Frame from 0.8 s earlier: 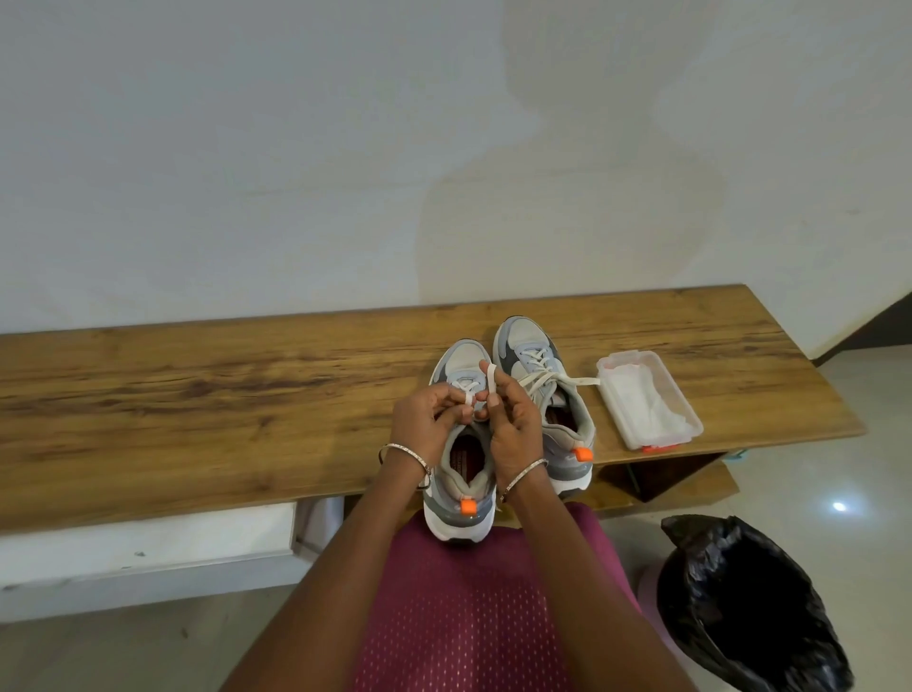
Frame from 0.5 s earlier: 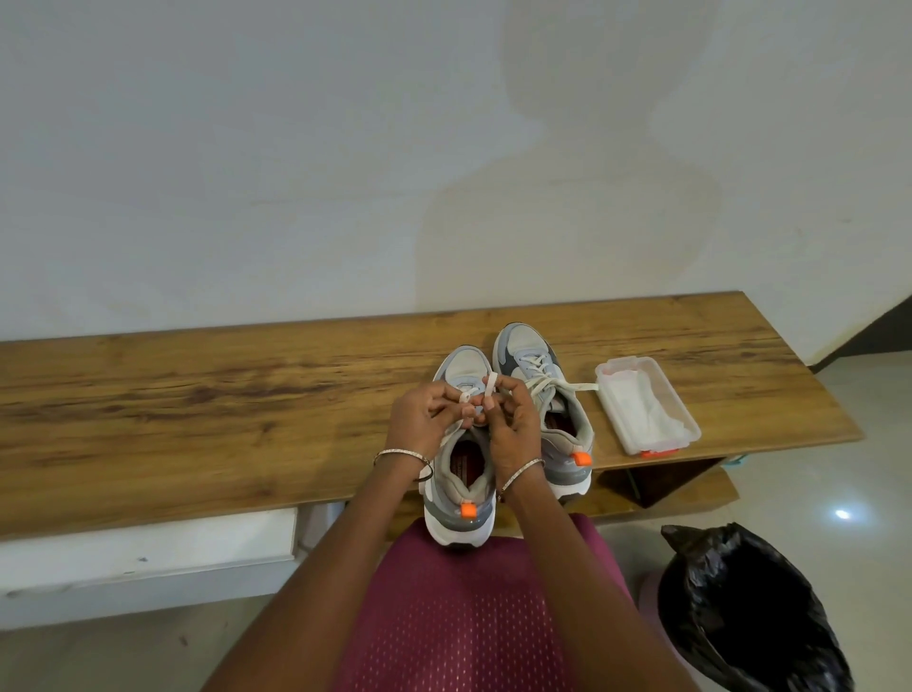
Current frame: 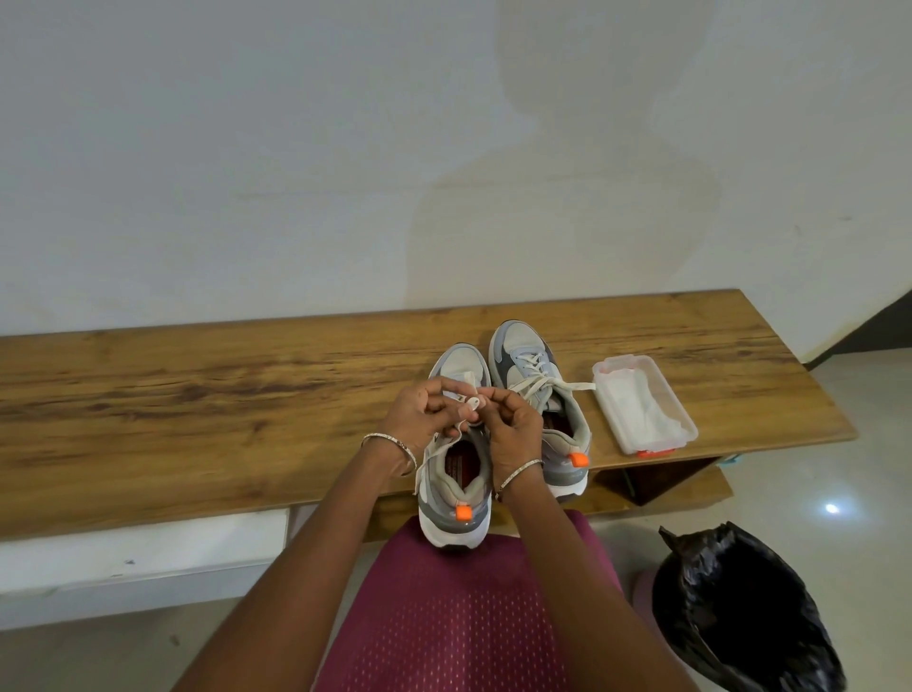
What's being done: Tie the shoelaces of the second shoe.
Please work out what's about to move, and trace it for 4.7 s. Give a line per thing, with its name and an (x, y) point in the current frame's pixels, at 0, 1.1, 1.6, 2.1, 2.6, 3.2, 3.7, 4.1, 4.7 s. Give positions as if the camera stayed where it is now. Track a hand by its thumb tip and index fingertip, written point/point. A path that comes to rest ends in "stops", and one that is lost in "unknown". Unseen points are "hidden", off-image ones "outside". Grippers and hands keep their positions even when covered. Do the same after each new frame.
grey and white sneaker with orange heel tab (left foot): (456, 445) (458, 445) (458, 445) (458, 445) (456, 448) (459, 446) (459, 447) (460, 453) (464, 470)
left hand: (472, 411)/(467, 393) (460, 408)/(468, 405) (461, 412)/(470, 397) (464, 397)/(462, 405) (459, 396)/(458, 406) (410, 411)/(414, 415) (408, 413)/(413, 417) (433, 437)/(430, 432) (489, 547)/(465, 483)
right hand: (478, 403)/(474, 397) (475, 389)/(465, 403) (478, 394)/(469, 396) (485, 385)/(470, 395) (484, 402)/(476, 417) (504, 415)/(485, 411) (504, 421)/(480, 426) (491, 420)/(485, 436) (502, 571)/(491, 570)

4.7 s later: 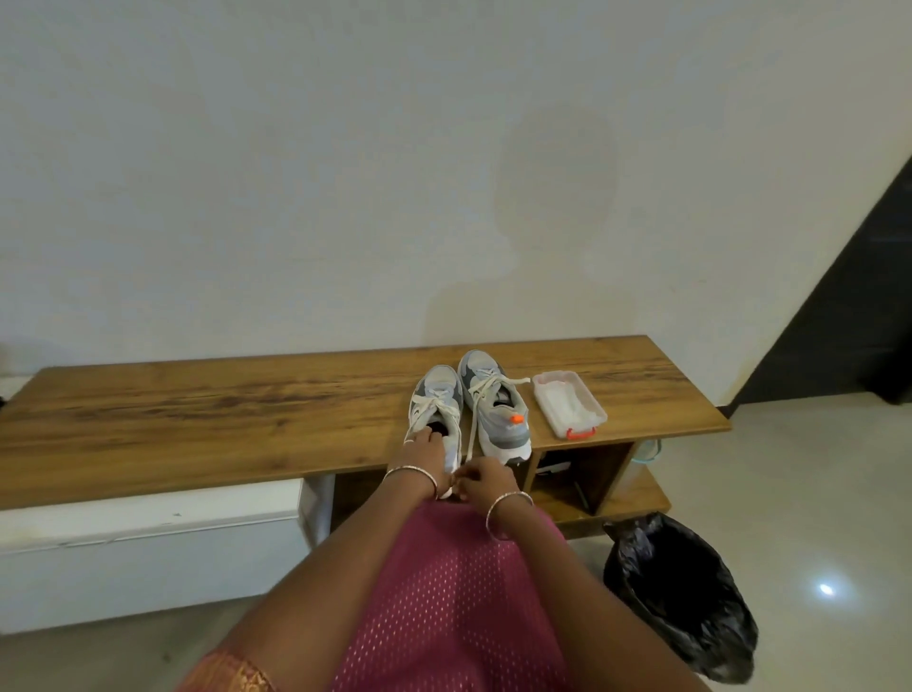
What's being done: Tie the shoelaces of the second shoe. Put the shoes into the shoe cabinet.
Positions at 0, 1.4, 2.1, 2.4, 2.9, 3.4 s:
grey and white sneaker with orange heel tab (left foot): (435, 421) (435, 380) (437, 402) (437, 480) (440, 532) (440, 511)
grey and white sneaker with orange heel tab (right foot): (494, 408) (491, 389) (504, 421) (511, 497) (500, 544) (485, 512)
left hand: (452, 471)/(436, 434) (454, 420)/(449, 409) (476, 446)/(459, 435) (479, 520)/(459, 506) (466, 578)/(454, 559) (453, 560)/(449, 543)
right hand: (460, 482)/(453, 486) (497, 421)/(492, 407) (517, 452)/(514, 438) (523, 534)/(519, 513) (508, 578)/(504, 559) (493, 554)/(487, 526)

